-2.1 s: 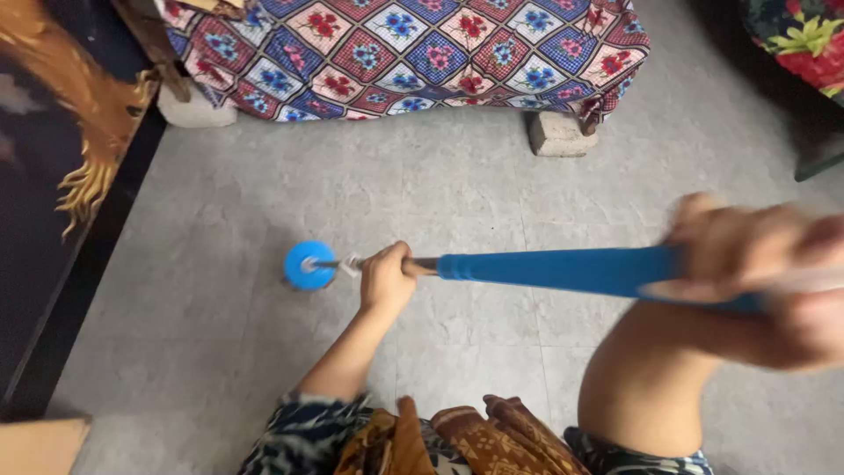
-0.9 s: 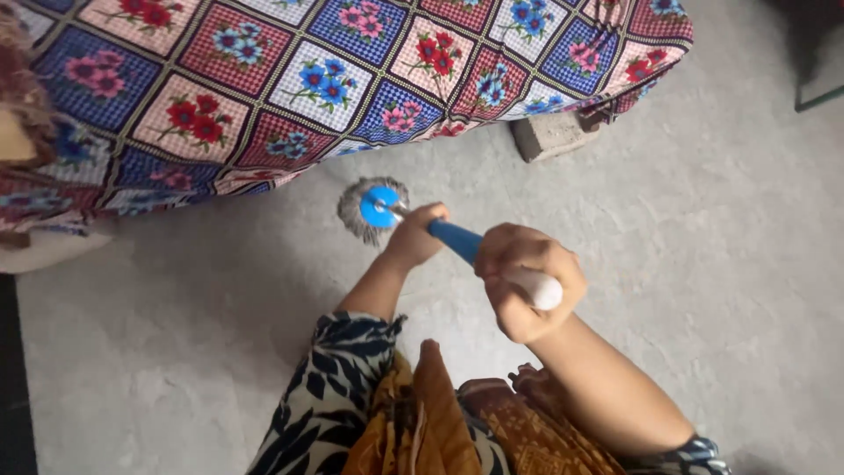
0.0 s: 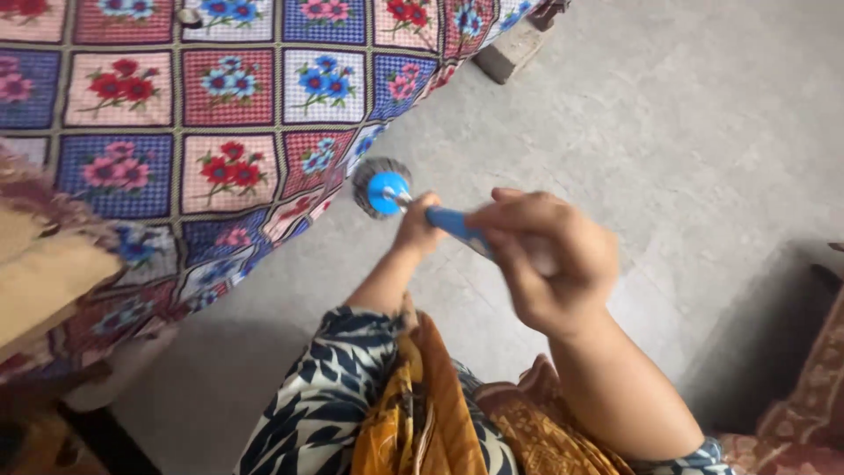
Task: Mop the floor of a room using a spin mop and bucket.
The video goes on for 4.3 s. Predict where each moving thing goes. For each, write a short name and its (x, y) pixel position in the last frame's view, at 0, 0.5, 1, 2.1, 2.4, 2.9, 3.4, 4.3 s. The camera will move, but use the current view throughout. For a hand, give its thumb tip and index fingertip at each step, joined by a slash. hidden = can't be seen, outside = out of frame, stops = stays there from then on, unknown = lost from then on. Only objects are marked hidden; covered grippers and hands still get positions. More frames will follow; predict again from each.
blue-handled spin mop: (438, 216) (439, 260) (396, 153) (340, 182) (348, 158) (321, 124) (386, 161) (553, 320)
left hand: (450, 222)/(440, 216) (460, 270)/(444, 259) (431, 189)/(419, 175) (382, 220)/(377, 202) (390, 197)/(387, 184) (377, 197)/(372, 182) (419, 203)/(411, 187) (542, 311)/(552, 303)
right hand: (490, 225)/(498, 218) (477, 413)/(480, 409) (339, 241)/(344, 256) (190, 217)/(212, 241) (274, 164)/(264, 196) outside (345, 162)/(337, 173) (510, 444)/(514, 448)

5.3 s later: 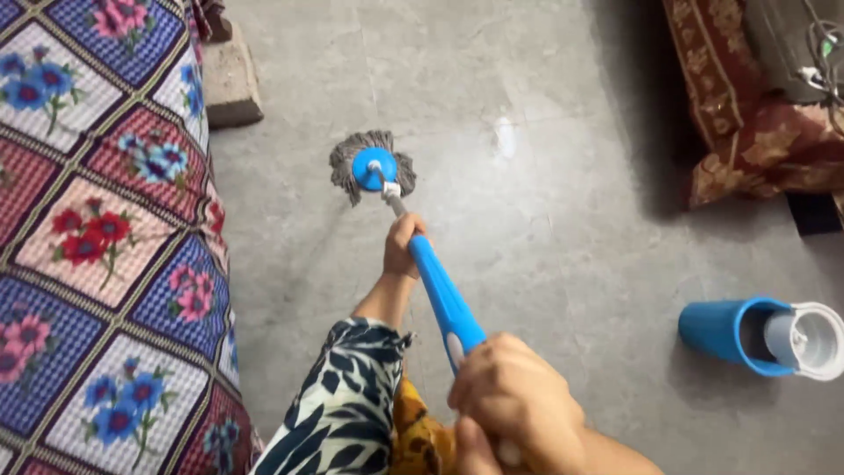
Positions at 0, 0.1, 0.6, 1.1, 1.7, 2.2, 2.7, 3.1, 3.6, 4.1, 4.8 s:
blue-handled spin mop: (421, 248) (416, 219) (469, 267) (467, 256) (374, 189) (429, 392) (502, 365) (402, 394) outside outside (676, 392)
left hand: (424, 230)/(418, 228) (416, 204)/(416, 210) (456, 254)/(450, 254) (464, 245)/(448, 246) (376, 181)/(366, 184) (387, 360)/(386, 368) (454, 314)/(451, 327) (379, 327)/(373, 330) outside outside (588, 315)/(577, 312)
right hand: (460, 396)/(472, 406) (465, 358)/(472, 358) (680, 298)/(676, 311) (727, 316)/(731, 315) (564, 112)/(581, 126) (634, 398)/(640, 397) (699, 464)/(698, 452) (667, 409)/(662, 408) outside outside outside

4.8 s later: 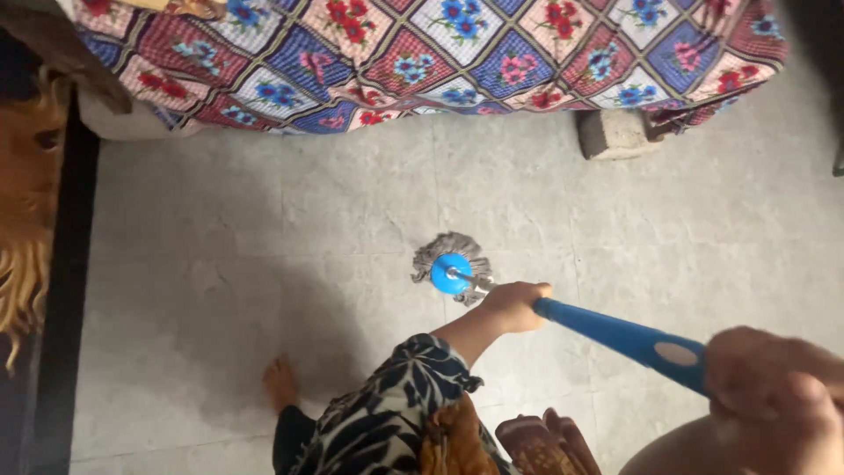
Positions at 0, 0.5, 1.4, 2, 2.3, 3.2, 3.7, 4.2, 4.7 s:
blue-handled spin mop: (549, 309) (324, 306) (112, 390) outside outside outside outside outside (209, 334)
left hand: (542, 316)/(541, 308) (364, 292)/(361, 287) (191, 331)/(186, 331) (200, 454)/(194, 452) (258, 420)/(250, 422) (154, 461)/(149, 449) outside (317, 431)/(316, 430) (273, 297)/(273, 294)
right hand: (810, 368)/(764, 385) (377, 473)/(399, 459) outside outside outside outside outside outside outside

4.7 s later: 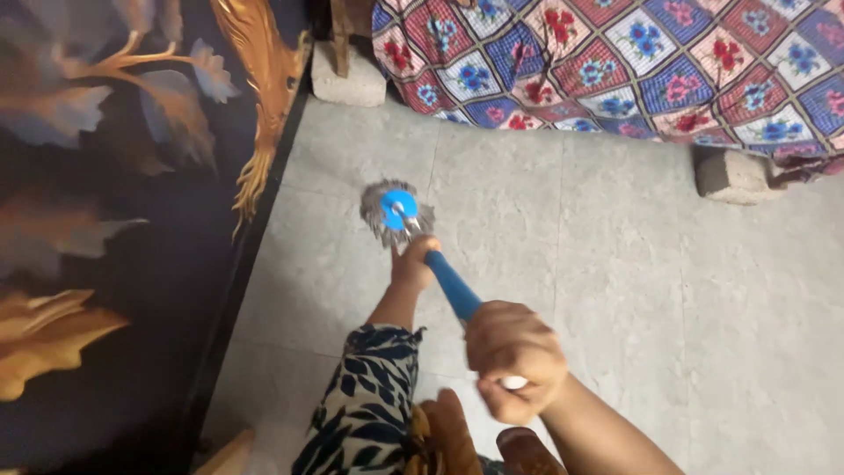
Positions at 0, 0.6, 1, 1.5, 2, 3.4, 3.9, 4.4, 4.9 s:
blue-handled spin mop: (435, 261) (412, 260) (521, 403) (589, 294) (615, 207) (723, 384) (653, 223) (599, 151) (620, 120)
left hand: (436, 254)/(437, 251) (408, 257)/(408, 252) (498, 389)/(500, 382) (557, 302)/(558, 297) (584, 235)/(588, 229) (663, 380)/(659, 379) (601, 256)/(602, 257) (558, 180)/(558, 180) (563, 159)/(564, 157)
right hand: (477, 377)/(489, 376) (473, 399)/(483, 403) outside (642, 397)/(651, 405) (684, 232)/(674, 244) outside outside/(831, 242) (732, 158)/(726, 157) (734, 151)/(730, 146)

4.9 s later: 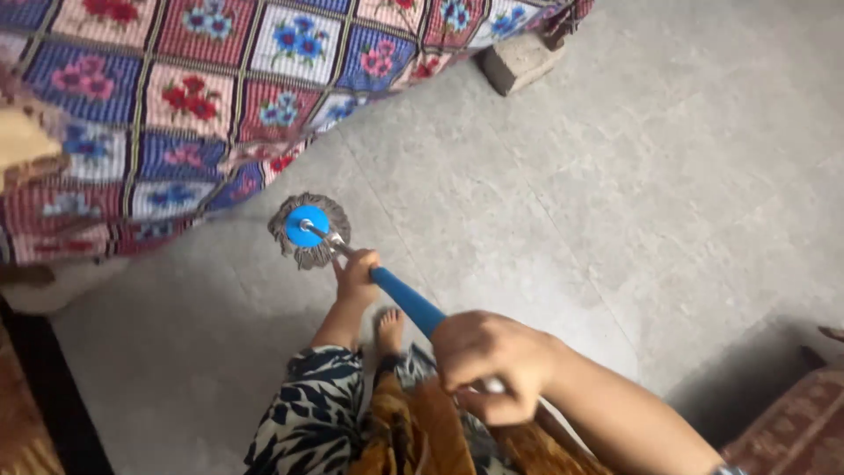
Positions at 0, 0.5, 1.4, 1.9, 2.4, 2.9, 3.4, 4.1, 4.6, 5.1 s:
blue-handled spin mop: (382, 277) (416, 166) (451, 211) (422, 133) (433, 163) (441, 196) (405, 165) (446, 211) (431, 116) (405, 29)
left hand: (378, 277)/(378, 277) (416, 170)/(416, 170) (457, 213)/(448, 213) (437, 140)/(426, 143) (448, 171)/(436, 173) (458, 192)/(444, 192) (425, 173)/(414, 165) (459, 211)/(450, 209) (455, 142)/(444, 137) (429, 78)/(423, 67)
right hand: (478, 409)/(470, 407) (485, 210)/(471, 209) (530, 255)/(544, 240) (444, 90)/(465, 110) outside/(466, 24) (528, 188)/(544, 218) (445, 182)/(462, 202) (504, 217)/(522, 246) (498, 48)/(507, 77) outside

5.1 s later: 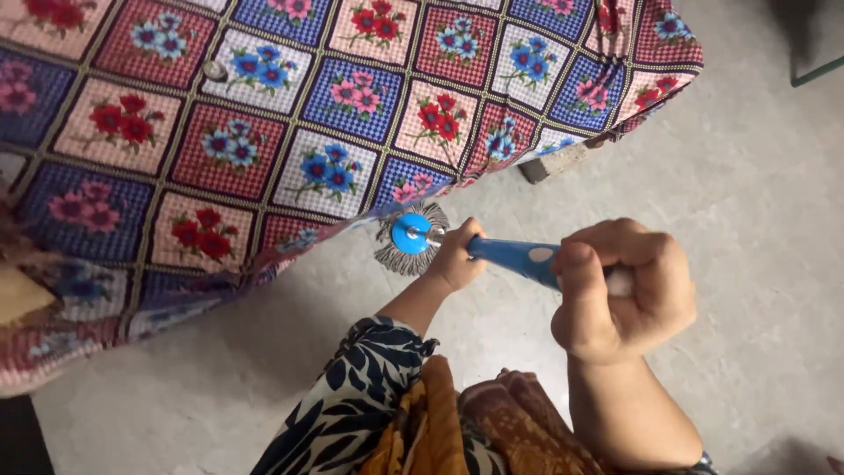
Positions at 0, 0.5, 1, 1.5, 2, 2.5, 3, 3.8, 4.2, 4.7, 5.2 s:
blue-handled spin mop: (481, 248) (477, 150) (468, 152) (481, 152) (467, 158) (474, 148) (454, 265) (540, 469) outside outside outside
left hand: (486, 246)/(481, 237) (474, 189)/(475, 175) (479, 184)/(493, 160) (478, 185)/(488, 169) (470, 186)/(469, 186) (475, 171)/(476, 166) (459, 279)/(456, 275) (534, 436)/(531, 417) outside (351, 454)/(338, 457) (369, 461)/(374, 450)
right hand: (590, 234)/(599, 256) (537, 58)/(547, 74) (502, 50)/(511, 65) (512, 20)/(523, 35) (482, 8)/(497, 20) (506, 8)/(519, 25) (428, 138)/(443, 148) outside outside outside outside

